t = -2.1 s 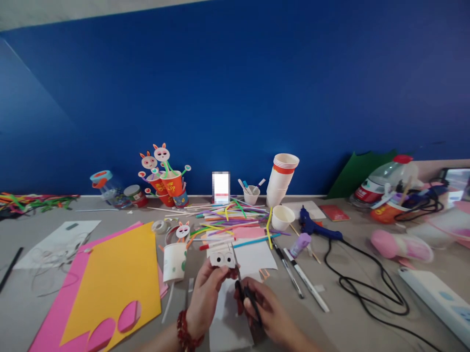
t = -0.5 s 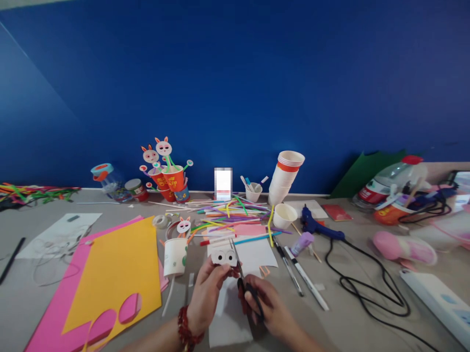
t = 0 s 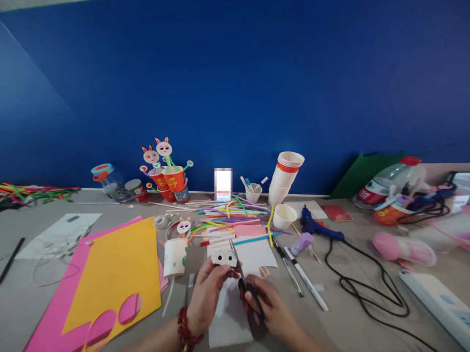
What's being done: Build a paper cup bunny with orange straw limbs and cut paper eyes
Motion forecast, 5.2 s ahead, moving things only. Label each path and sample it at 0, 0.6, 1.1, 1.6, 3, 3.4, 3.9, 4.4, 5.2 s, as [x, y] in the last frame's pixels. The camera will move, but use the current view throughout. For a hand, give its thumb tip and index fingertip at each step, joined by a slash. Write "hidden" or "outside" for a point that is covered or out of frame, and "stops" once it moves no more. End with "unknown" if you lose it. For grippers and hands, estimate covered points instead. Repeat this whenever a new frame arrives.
left hand: [229, 264]/[231, 260] [227, 262]/[228, 260] [224, 260]/[224, 260] [223, 259]/[221, 258] [218, 252]/[213, 257] [217, 250]/[214, 257] [216, 248]/[213, 257] [215, 247]/[213, 255] [217, 250]/[217, 256]
right hand: [244, 290]/[246, 300] [245, 291]/[250, 302] [243, 291]/[252, 302] [242, 291]/[254, 301] [246, 294]/[257, 302] stops

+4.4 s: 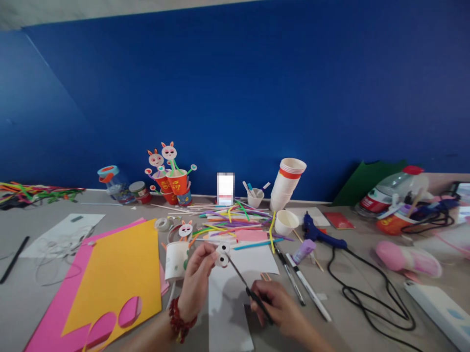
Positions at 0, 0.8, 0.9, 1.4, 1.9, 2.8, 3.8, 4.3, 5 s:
white paper piece with drawn eyes: [223, 255] [227, 258] [227, 258] [227, 258] [228, 258] [228, 260] [230, 263] stops
left hand: [217, 251]/[215, 259] [219, 255]/[218, 261] [220, 254]/[220, 262] [219, 255]/[219, 262] [220, 255]/[218, 262] [219, 255]/[217, 263] [223, 255]/[220, 264] stops

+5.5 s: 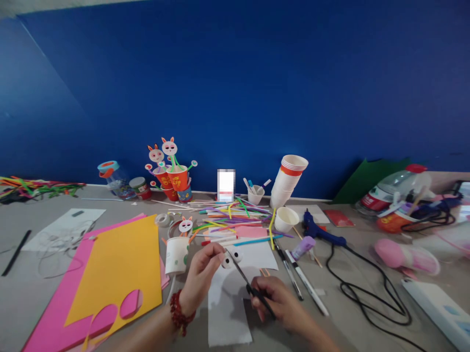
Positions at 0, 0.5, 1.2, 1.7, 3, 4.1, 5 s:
left hand: [222, 252]/[220, 264] [221, 251]/[220, 261] [220, 251]/[221, 259] [221, 250]/[221, 260] [222, 249]/[222, 259] [229, 260]/[226, 246] [227, 258]/[226, 257]

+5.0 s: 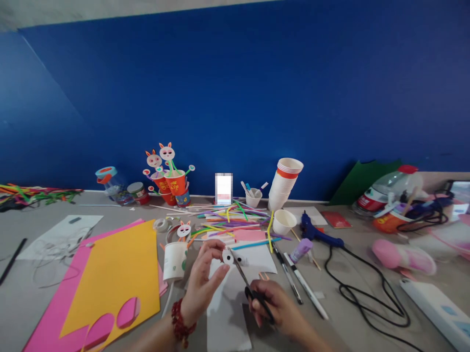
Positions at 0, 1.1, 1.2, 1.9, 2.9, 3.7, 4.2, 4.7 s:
white paper piece with drawn eyes: [234, 259] [236, 268] [236, 268] [237, 270] [238, 272] [237, 274] stops
left hand: [225, 263]/[223, 262] [231, 267]/[227, 272] [231, 268]/[226, 274] [232, 268]/[227, 274] [229, 266]/[223, 272] stops

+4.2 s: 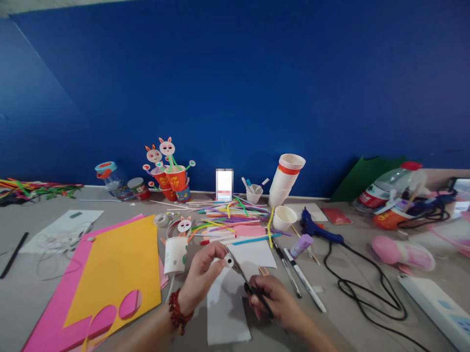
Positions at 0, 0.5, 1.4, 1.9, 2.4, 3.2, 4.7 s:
white paper piece with drawn eyes: [236, 269] [235, 270] [235, 274] [233, 274] [231, 275] [227, 274] [224, 275]

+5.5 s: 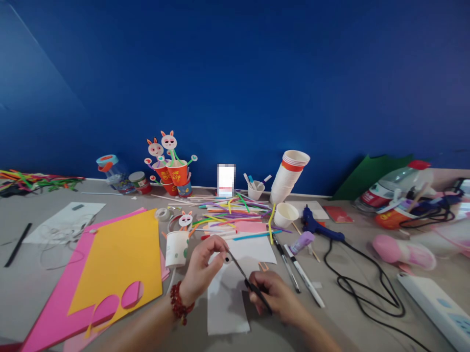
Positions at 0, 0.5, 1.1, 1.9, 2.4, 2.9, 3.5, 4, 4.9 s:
black-handled scissors: [247, 280] [254, 265] [259, 258] [258, 260] [262, 263] [257, 268] [250, 275] [246, 278] [245, 278]
white paper piece with drawn eyes: [222, 270] [221, 279] [224, 275] [229, 270] [244, 270] [249, 280] [224, 247] [219, 243] [232, 259]
round cut-out paper eye: hidden [229, 255] [237, 267] [237, 267] [237, 267] [237, 267] [237, 267] [237, 267] hidden
left hand: [226, 250]/[223, 257] [227, 249]/[227, 255] [232, 268]/[236, 262] [231, 267]/[236, 260] [242, 269]/[242, 258] [243, 265]/[239, 273] [219, 243]/[221, 249] [211, 240]/[214, 246] [227, 252]/[227, 263]
right hand: [245, 295]/[258, 298] [249, 276]/[259, 284] [254, 265]/[261, 277] [250, 272]/[258, 279] [247, 283]/[254, 274] unknown

